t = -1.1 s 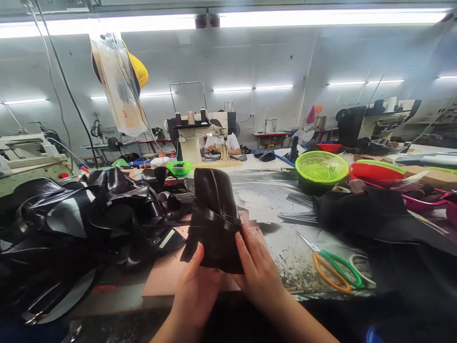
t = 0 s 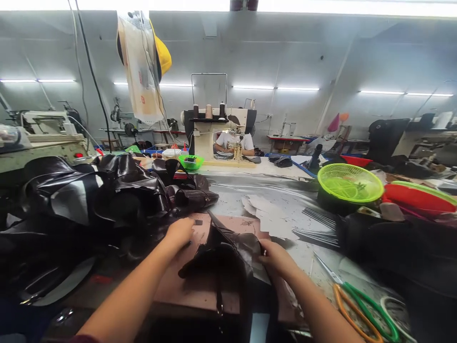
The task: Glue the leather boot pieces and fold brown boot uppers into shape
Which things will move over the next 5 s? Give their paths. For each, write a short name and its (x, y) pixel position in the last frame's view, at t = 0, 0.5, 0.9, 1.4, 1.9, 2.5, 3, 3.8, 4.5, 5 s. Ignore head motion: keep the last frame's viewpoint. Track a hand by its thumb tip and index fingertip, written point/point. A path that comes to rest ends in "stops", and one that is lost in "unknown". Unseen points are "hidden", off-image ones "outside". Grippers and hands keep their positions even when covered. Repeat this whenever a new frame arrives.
brown leather boot upper with strap and gold buckle: (232, 262) (230, 267) (229, 267) (229, 269) (240, 276) (226, 281) (224, 284) (232, 283) (236, 293) (236, 294)
left hand: (190, 227)/(194, 227) (200, 227)/(206, 219) (201, 294)/(195, 271) (155, 254)/(148, 254) (161, 266)/(161, 262) (178, 266)/(180, 261) (176, 264)/(182, 268) (185, 250)/(187, 259) (201, 265)/(201, 268) (214, 279)/(210, 276)
right hand: (256, 259)/(252, 256) (271, 248)/(264, 252) (234, 314)/(218, 295) (259, 235)/(250, 249) (247, 280)/(246, 269) (232, 303)/(230, 288) unknown

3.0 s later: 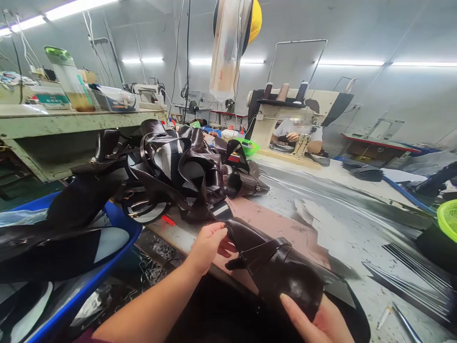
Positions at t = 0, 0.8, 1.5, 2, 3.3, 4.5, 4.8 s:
brown leather boot upper with strap and gold buckle: (275, 267) (285, 271) (286, 281) (282, 280) (279, 280) (279, 218) (273, 231)
left hand: (235, 229)/(236, 234) (243, 221)/(242, 229) (259, 240)/(253, 242) (266, 258)/(258, 252) (294, 313)/(291, 294) unknown

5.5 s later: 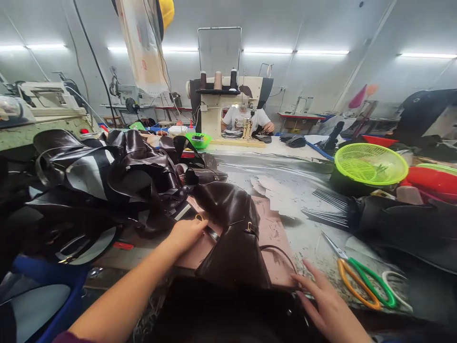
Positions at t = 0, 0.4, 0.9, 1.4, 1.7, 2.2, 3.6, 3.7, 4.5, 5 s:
brown leather boot upper with strap and gold buckle: (233, 238) (234, 235) (234, 233) (227, 230) (227, 228) (228, 224) (236, 228) (235, 228) (236, 228) (241, 231)
left hand: (199, 229)/(208, 225) (208, 229)/(209, 219) (232, 245)/(231, 238) (229, 242)/(224, 247) (239, 246)/(229, 242) (249, 251)/(250, 241) (248, 259)/(245, 244) (248, 259)/(244, 245) (248, 250)/(246, 241) (251, 259)/(259, 248)
right hand: (302, 293)/(288, 278) (313, 267)/(308, 265) (262, 225)/(259, 219) (248, 244)/(242, 244) (251, 245)/(243, 234) (245, 252)/(241, 254) (257, 236)/(245, 231) (253, 235)/(245, 231) (262, 266)/(255, 266) (265, 264)/(265, 263)

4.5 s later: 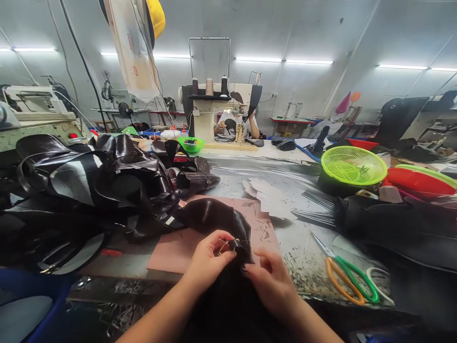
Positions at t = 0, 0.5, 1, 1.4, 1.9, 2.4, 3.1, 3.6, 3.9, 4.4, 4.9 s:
left hand: (236, 254)/(234, 245) (239, 263)/(248, 251) (241, 261)/(248, 249) (238, 263)/(249, 254) (242, 263)/(242, 255) (246, 264)/(245, 260) (242, 263)/(242, 260) (243, 265)/(245, 249) (244, 270)/(248, 261) (243, 270)/(244, 255) (242, 267)/(241, 254)
right hand: (250, 269)/(243, 269) (252, 267)/(253, 266) (254, 266)/(251, 261) (250, 255)/(244, 252) (249, 258)/(245, 258) (250, 244)/(252, 250) (247, 246)/(247, 251) (255, 264)/(244, 245) (253, 266)/(248, 249) (245, 256)/(244, 250) (246, 246)/(245, 250)

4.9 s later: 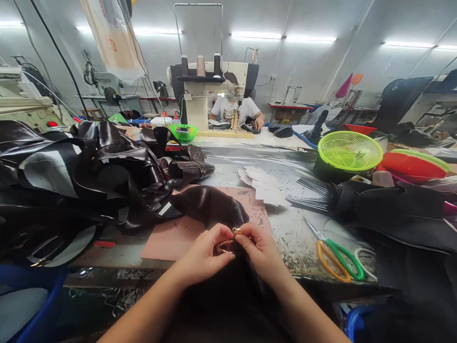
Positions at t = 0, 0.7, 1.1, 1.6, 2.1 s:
left hand: (233, 255)/(233, 243) (235, 256)/(227, 247) (237, 254)/(232, 250) (237, 253)/(240, 248) (237, 251)/(237, 250)
right hand: (237, 234)/(237, 239) (235, 233)/(235, 235) (237, 232)/(235, 235) (242, 255)/(243, 244) (241, 255)/(240, 242)

